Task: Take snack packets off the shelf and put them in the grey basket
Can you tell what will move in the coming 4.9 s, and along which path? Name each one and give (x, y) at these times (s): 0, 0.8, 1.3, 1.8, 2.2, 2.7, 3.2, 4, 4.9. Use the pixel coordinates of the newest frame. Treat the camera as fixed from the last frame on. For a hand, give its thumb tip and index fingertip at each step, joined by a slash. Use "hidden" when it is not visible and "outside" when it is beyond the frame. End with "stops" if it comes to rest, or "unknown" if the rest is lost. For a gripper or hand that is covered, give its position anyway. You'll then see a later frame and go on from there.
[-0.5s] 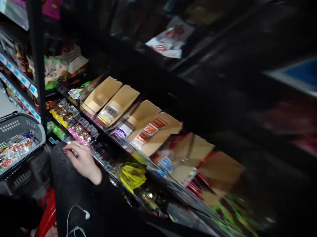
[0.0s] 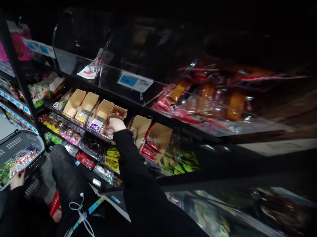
orange and white snack packet: (112, 123) (110, 125) (111, 126) (112, 127) (109, 129) (55, 159) (18, 147) (17, 147) (33, 137)
orange and white snack packet: hidden hidden hidden hidden hidden (61, 169) (25, 160) (19, 154) (15, 153)
orange and white snack packet: hidden hidden hidden hidden hidden hidden hidden (12, 158) (5, 159)
left hand: (26, 170)/(26, 172) (29, 174)/(30, 178) (29, 174)/(29, 178) (29, 173)/(29, 177) (30, 175)/(29, 177) (27, 171)/(39, 167) (25, 154)/(26, 150) (11, 151)/(14, 152) (8, 153)/(9, 154)

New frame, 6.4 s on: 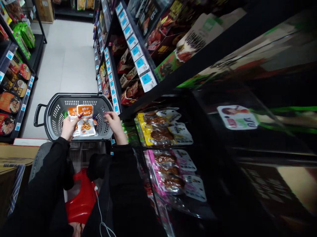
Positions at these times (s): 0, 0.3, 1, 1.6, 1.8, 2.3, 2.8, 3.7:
orange and white snack packet: (86, 120) (91, 122) (115, 125) (114, 122) (112, 121) (94, 123) hidden hidden
orange and white snack packet: (74, 119) (77, 121) (79, 120) (78, 120) (78, 120) (80, 119) (82, 119) (83, 122)
left hand: (83, 116)/(80, 113) (86, 119)/(81, 115) (83, 116)/(80, 114) (83, 116)/(80, 114) (82, 116)/(80, 113) (83, 117)/(81, 114) (86, 118)/(81, 110) (88, 119)/(90, 113)
right hand: (104, 113)/(104, 115) (95, 114)/(97, 117) (111, 116)/(105, 124) (110, 113)/(105, 121) (108, 111)/(103, 120) (103, 117)/(105, 118) (84, 125)/(85, 127) (86, 124)/(87, 124)

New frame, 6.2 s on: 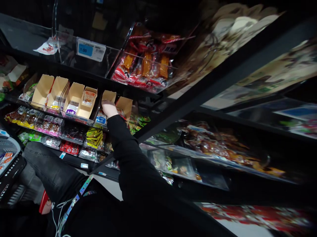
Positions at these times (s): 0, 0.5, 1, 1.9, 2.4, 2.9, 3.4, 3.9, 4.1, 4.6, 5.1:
blue and white snack packet: hidden (103, 116) (103, 116) (103, 116) (103, 116) (104, 117) (122, 111) (40, 178) (16, 182) outside outside
blue and white snack packet: (102, 117) (83, 149) (42, 187) (38, 188) (35, 189) (38, 187) (41, 185) (23, 185) outside outside outside
blue and white snack packet: hidden hidden hidden hidden hidden hidden hidden (16, 188) outside outside outside
right hand: (105, 105)/(103, 103) (90, 144)/(86, 139) (46, 158)/(44, 150) (99, 116)/(97, 112) unknown

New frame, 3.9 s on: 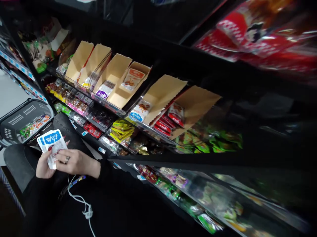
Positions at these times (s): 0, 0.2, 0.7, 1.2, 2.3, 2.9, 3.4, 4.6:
blue and white snack packet: (56, 146) (40, 142) (19, 114) (26, 119) (25, 118) (30, 108) (37, 113) hidden
blue and white snack packet: (46, 145) (30, 142) (19, 119) (28, 125) (28, 124) (29, 123) (27, 123) (36, 120)
blue and white snack packet: (42, 145) (25, 143) (15, 120) (24, 127) (24, 127) (21, 126) (20, 127) (28, 126)
left hand: (53, 146)/(59, 138) (45, 144)/(46, 135) (30, 117)/(29, 116) (32, 123)/(33, 122) (33, 122)/(33, 121) (27, 120)/(29, 121) (26, 121)/(27, 122) (29, 121)/(32, 121)
right hand: (59, 165)/(57, 165) (50, 160)/(48, 155) (30, 119)/(34, 117) (33, 123)/(39, 122) (36, 119)/(41, 121) (40, 112)/(45, 116) (48, 113)/(50, 116) (36, 117)/(41, 119)

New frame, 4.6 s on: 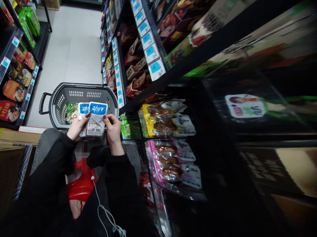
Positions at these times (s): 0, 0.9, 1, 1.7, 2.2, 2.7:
blue and white snack packet: (98, 118) (109, 119) (123, 121) (108, 121) hidden hidden
left hand: (91, 114)/(93, 115) (89, 112)/(92, 113) (88, 111)/(93, 113) (83, 110)/(93, 110) (89, 115)/(91, 115) (91, 114)/(94, 114)
right hand: (103, 115)/(104, 121) (111, 113)/(111, 121) (114, 113)/(114, 122) (115, 116)/(113, 121) (102, 114)/(99, 118) (95, 119)/(98, 122)

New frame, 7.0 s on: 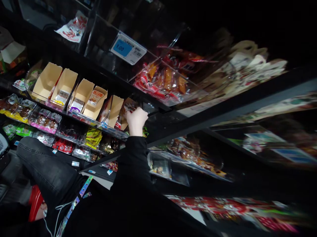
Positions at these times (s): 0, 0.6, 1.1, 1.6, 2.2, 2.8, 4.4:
red and white snack packet: (129, 111) (44, 165) outside outside outside (1, 141) hidden
stack of red and white snack packets: (127, 114) (34, 158) outside outside outside outside outside
right hand: (129, 112)/(133, 110) (49, 155)/(33, 148) outside outside outside outside outside

